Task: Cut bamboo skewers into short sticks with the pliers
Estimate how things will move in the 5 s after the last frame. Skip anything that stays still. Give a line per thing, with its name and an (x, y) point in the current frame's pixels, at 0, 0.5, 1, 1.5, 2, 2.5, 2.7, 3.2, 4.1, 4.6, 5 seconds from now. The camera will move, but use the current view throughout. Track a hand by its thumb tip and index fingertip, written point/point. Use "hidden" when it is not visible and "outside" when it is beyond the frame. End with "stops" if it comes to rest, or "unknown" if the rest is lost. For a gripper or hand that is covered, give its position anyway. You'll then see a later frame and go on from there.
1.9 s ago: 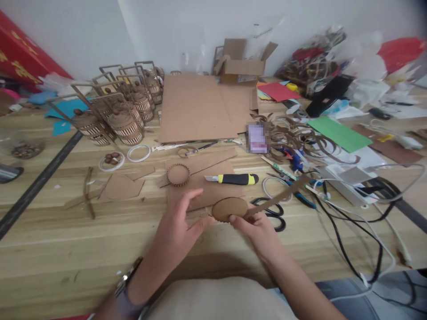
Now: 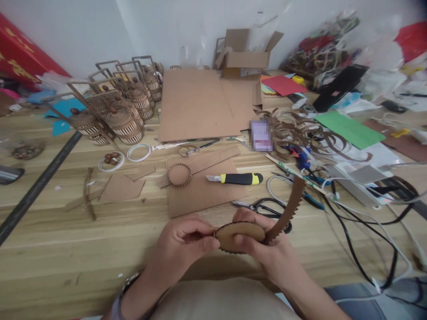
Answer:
large cardboard disc with corrugated rim strip: (240, 236) (239, 237) (233, 221) (221, 213) (207, 212) (214, 222) (217, 225) (218, 228) (212, 225) (218, 233) (222, 241)
left hand: (219, 240)/(218, 244) (220, 232)/(221, 237) (232, 235)/(221, 210) (227, 215)/(225, 204) (218, 213)/(214, 204) (227, 225)/(226, 222) (230, 228)/(230, 222) (232, 233)/(231, 230) (226, 228)/(214, 236) (230, 237)/(219, 243) (229, 247)/(219, 253)
right hand: (232, 234)/(237, 241) (233, 232)/(233, 233) (230, 220)/(229, 218) (253, 220)/(249, 208) (249, 225)/(248, 216) (248, 229)/(248, 224) (247, 232)/(247, 225) (243, 236)/(245, 232) (258, 220)/(250, 205) (250, 219)/(249, 216) (241, 232)/(243, 233)

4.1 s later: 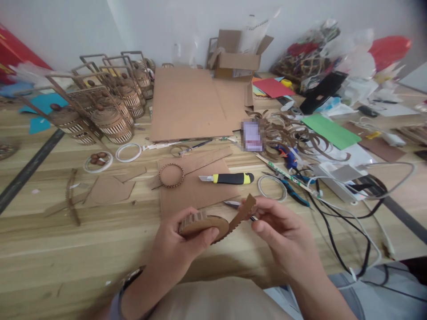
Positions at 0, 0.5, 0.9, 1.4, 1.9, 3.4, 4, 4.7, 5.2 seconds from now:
large cardboard disc with corrugated rim strip: (204, 227) (210, 235) (214, 245) (211, 259) (203, 250) (213, 231) (186, 214) (172, 188) (189, 236)
left hand: (218, 229)/(206, 237) (222, 237)/(211, 244) (221, 247)/(211, 254) (217, 257)/(208, 264) (215, 243)/(210, 234) (230, 255)/(197, 192) (192, 230)/(184, 185) (177, 205)/(179, 174) (187, 245)/(194, 207)
right hand: (248, 220)/(242, 206) (241, 219)/(240, 217) (233, 232)/(234, 233) (231, 251)/(227, 255) (227, 241)/(222, 243) (248, 243)/(218, 198) (212, 237)/(206, 198) (210, 196)/(204, 198) (190, 159)/(189, 160)

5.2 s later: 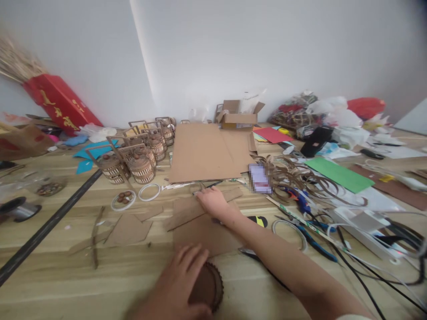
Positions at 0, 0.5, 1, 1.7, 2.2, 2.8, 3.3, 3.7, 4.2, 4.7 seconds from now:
black and yellow utility knife: (255, 221) (255, 221) (255, 221) (243, 223) (256, 212) (261, 215) (265, 217) stops
small rectangular cardboard sheet: (207, 230) (207, 230) (207, 230) (209, 233) (192, 225) (202, 247) (206, 271) (213, 271) (204, 189) (201, 160)
brown straight ruler: (197, 212) (197, 212) (197, 212) (209, 209) (192, 204) (199, 223) (207, 250) (214, 259) (211, 176) (210, 146)
left hand: (199, 307)/(206, 254) (179, 229)/(177, 213) (177, 231)/(176, 217) (179, 223)/(174, 216) (169, 213)/(165, 208) (167, 220)/(165, 213) unknown
right hand: (202, 199)/(201, 201) (199, 195)/(196, 193) (266, 201)/(258, 198) (245, 232)/(236, 216) (255, 220)/(250, 209) (245, 208)/(240, 196) (257, 239)/(252, 236) (259, 255)/(259, 261) unknown

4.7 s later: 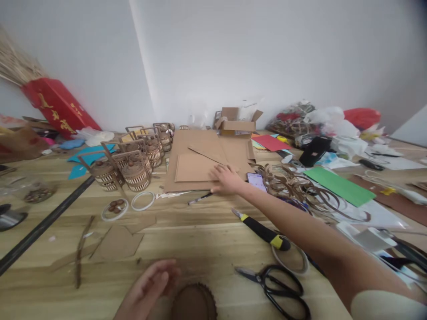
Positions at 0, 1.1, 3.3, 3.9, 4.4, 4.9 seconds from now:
right hand: (213, 187)/(211, 171) (204, 193)/(203, 187) (184, 193)/(185, 188) (189, 197)/(189, 191) (194, 206)/(194, 200) (195, 214)/(194, 207)

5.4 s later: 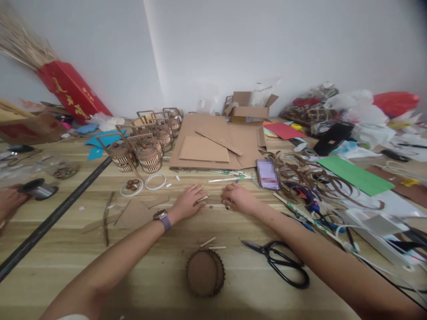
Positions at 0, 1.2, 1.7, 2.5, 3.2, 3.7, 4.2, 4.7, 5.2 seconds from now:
black and clear pen: (231, 190) (231, 190) (231, 190) (231, 190) (233, 190) (229, 218) stops
bunch of short bamboo sticks: (203, 199) (194, 216) (193, 220) (194, 221) (202, 209) (203, 203) (203, 204) (200, 206) (195, 208)
bundle of bamboo skewers in green-printed wrappers: (232, 174) (232, 174) (232, 174) (232, 174) (232, 174) (232, 174) (223, 175) (228, 176) (222, 174)
left hand: (204, 201)/(207, 193) (192, 208)/(192, 200) (192, 217)/(187, 203) (196, 221)/(189, 203) (211, 206)/(206, 186) (211, 189)/(201, 175) (206, 187)/(207, 181) (205, 210)/(206, 209) (199, 215)/(200, 216)
right hand: (223, 202)/(223, 205) (207, 210)/(206, 209) (197, 211)/(196, 212) (220, 190)/(220, 192) (227, 209)/(227, 206) unknown

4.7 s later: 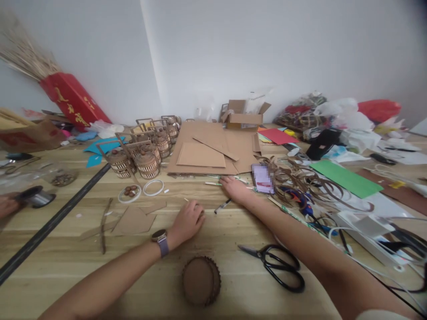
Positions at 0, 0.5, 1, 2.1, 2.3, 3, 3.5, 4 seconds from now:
large cardboard disc with corrugated rim strip: (201, 281) (201, 281) (210, 283) (198, 263) (204, 210) (201, 200) stops
bunch of short bamboo sticks: (197, 211) (192, 213) (187, 216) stops
bundle of bamboo skewers in green-printed wrappers: (223, 181) (218, 180) (219, 194) (221, 198) (223, 197) stops
bamboo skewer in green-printed wrapper: hidden hidden hidden hidden hidden (229, 207) (203, 243) (197, 236)
left hand: (203, 215)/(203, 215) (196, 221)/(197, 222) (220, 314)/(222, 261) (199, 280)/(209, 250) (207, 224)/(210, 204) (224, 238)/(226, 239) (193, 222)/(196, 224) (210, 237)/(218, 257)
right hand: (221, 190)/(220, 183) (214, 185)/(215, 178) (213, 196)/(215, 191) (229, 205)/(232, 204) (231, 203)/(233, 204) (234, 219)/(236, 221) (227, 258)/(228, 276) (220, 259)/(218, 284)

